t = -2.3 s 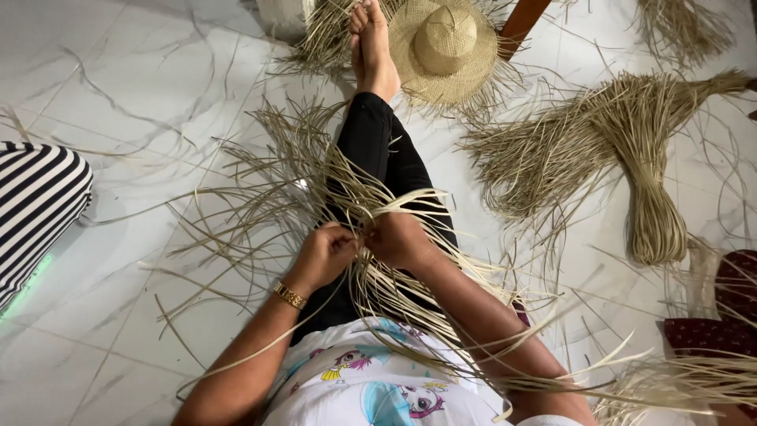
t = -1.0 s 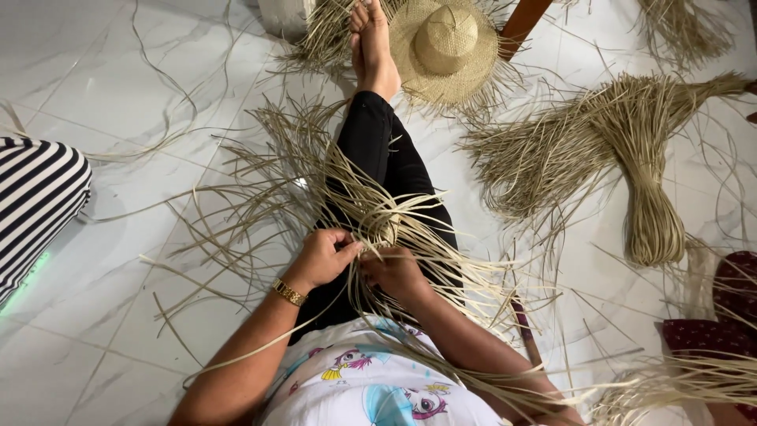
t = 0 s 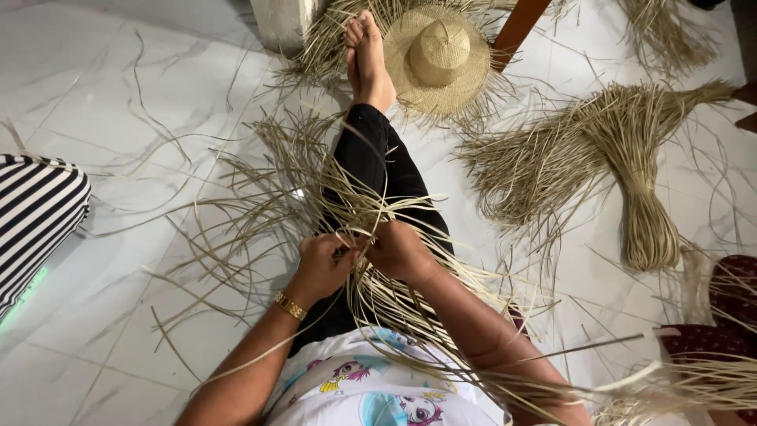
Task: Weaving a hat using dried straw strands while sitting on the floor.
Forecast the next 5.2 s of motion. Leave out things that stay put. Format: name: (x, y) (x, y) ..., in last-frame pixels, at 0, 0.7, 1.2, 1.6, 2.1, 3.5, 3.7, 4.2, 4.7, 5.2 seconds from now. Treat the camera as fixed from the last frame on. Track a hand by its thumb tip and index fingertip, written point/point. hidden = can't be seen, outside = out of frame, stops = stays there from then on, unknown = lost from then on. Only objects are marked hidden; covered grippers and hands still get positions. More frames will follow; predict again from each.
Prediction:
right hand: (369, 244)/(383, 250) (360, 264)/(359, 266) (354, 236)/(354, 237) (369, 242)/(379, 245) (370, 264)/(382, 265) (372, 250)/(374, 248) (377, 251)/(385, 251) (369, 276)/(370, 274) (372, 265)/(372, 269) (374, 248)/(375, 265)

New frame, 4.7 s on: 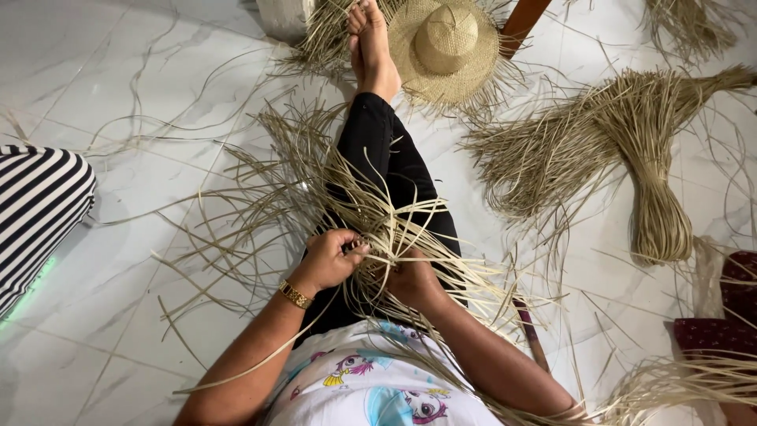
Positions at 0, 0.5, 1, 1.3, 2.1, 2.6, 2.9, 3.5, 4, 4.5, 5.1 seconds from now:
left hand: (364, 249)/(361, 247) (368, 251)/(364, 254) (365, 248)/(359, 251) (372, 252)/(363, 249) (367, 249)/(354, 262) (373, 244)/(357, 259) (365, 250)/(358, 255) (372, 257)/(363, 259) (363, 262)/(365, 256) (366, 258)/(366, 252) (378, 268)/(369, 257)
right hand: (376, 260)/(375, 264) (377, 243)/(379, 260) (380, 247)/(386, 245) (382, 264)/(390, 251) (382, 246)/(386, 244) (383, 248)/(387, 241) (386, 251)/(387, 244) (375, 275)/(378, 273) (386, 247)/(376, 249) (383, 248)/(387, 248) (381, 265)/(391, 274)

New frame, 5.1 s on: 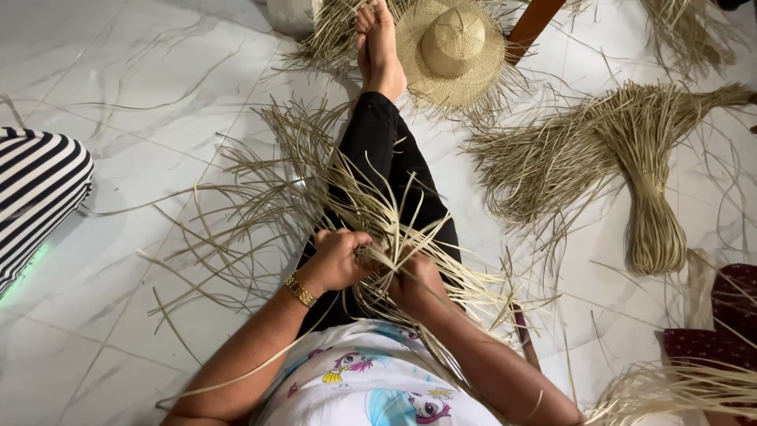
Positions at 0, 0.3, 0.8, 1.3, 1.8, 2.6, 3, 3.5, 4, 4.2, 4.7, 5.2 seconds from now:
partly woven straw hat with loose strands: (382, 247) (383, 249) (383, 245) (364, 237) (371, 238) (371, 229) (365, 232) (360, 236) (363, 233) (358, 230) (369, 242) (395, 239)
left hand: (379, 268)/(371, 257) (378, 262)/(368, 254) (372, 253)/(362, 256) (360, 234)/(357, 242) (362, 251)/(365, 234) (376, 239)/(378, 229) (363, 214)/(355, 215) (237, 197)/(255, 214) (283, 267)/(289, 287) (288, 267)/(293, 267) (279, 160)/(291, 164) (378, 109)/(370, 110)
right hand: (384, 266)/(393, 275) (391, 277)/(392, 281) (399, 267)/(399, 284) (424, 250)/(387, 247) (387, 227)/(359, 216) (299, 293)/(335, 247) (414, 292)/(410, 266) (528, 404)/(515, 358) (344, 333)/(387, 253) (355, 324)/(374, 259) (387, 297)/(385, 280) (393, 292)/(395, 263)

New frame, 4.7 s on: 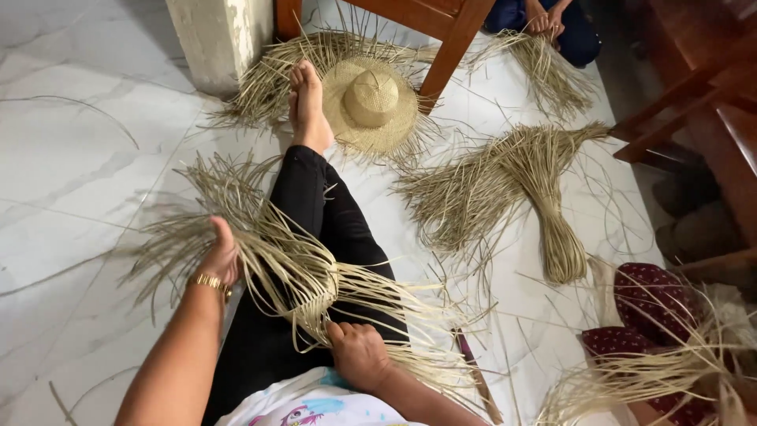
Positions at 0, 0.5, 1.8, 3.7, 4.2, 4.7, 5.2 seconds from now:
partly woven straw hat with loose strands: (310, 290) (334, 283) (331, 281) (330, 280) (330, 286) (335, 283) (332, 277)
left hand: (208, 218)/(223, 220) (304, 165)/(298, 164) unknown
right hand: (333, 345)/(330, 327) (339, 338)/(338, 308) stops

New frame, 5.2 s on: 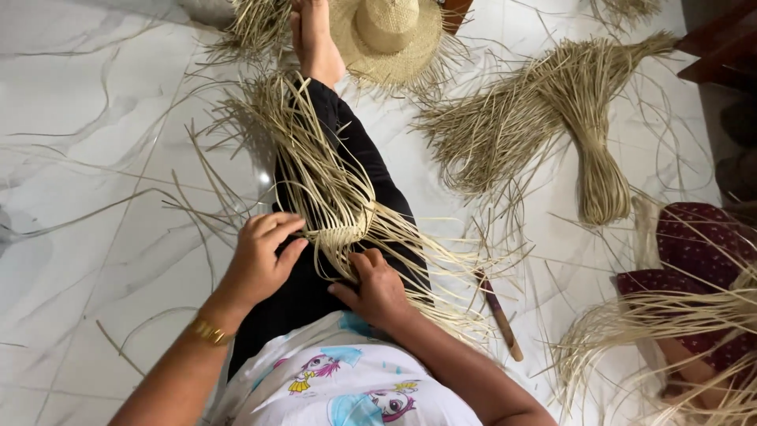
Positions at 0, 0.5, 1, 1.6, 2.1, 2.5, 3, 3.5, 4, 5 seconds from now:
partly woven straw hat with loose strands: (341, 227) (345, 225) (347, 214) (344, 213) (334, 209) (348, 214) (343, 213) (345, 214) (343, 213) (332, 226)
left hand: (307, 238)/(306, 227) (332, 220)/(315, 243) (353, 209)/(312, 231) (364, 238)/(338, 227) (350, 229)/(318, 219) (336, 211)/(315, 217) (331, 193)/(290, 208) (327, 200)/(314, 214) (329, 200)/(298, 216) (370, 229)/(335, 214)
right hand: (335, 287)/(350, 256) (336, 246)/(336, 262) (340, 279)/(364, 241) (357, 259)/(378, 199) (391, 247)/(391, 240) (404, 267)/(404, 256) (425, 301)/(419, 279) (414, 345)/(391, 319) (432, 339)/(415, 301) (349, 222)/(342, 212)

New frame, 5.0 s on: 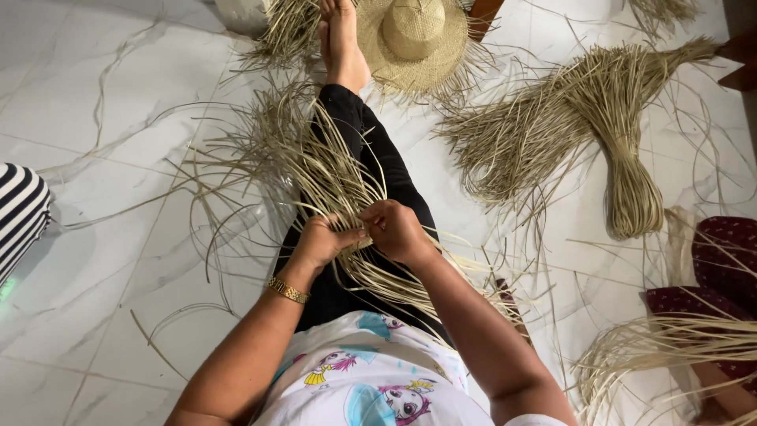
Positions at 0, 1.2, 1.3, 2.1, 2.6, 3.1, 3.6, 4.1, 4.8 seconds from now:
left hand: (390, 231)/(356, 216) (363, 216)/(341, 220) (360, 207)/(335, 212) (334, 237)/(330, 238) (333, 237)/(332, 235) (335, 244)/(333, 236) (328, 249)/(329, 242) (330, 241)/(331, 242) (331, 239)/(331, 239)
right hand: (369, 224)/(363, 215) (306, 284)/(296, 281) (287, 296)/(277, 284) (357, 243)/(351, 253) (361, 243)/(353, 254) (354, 230)/(367, 243) (333, 253)/(330, 254) (335, 249)/(330, 243) (342, 239)/(347, 234)

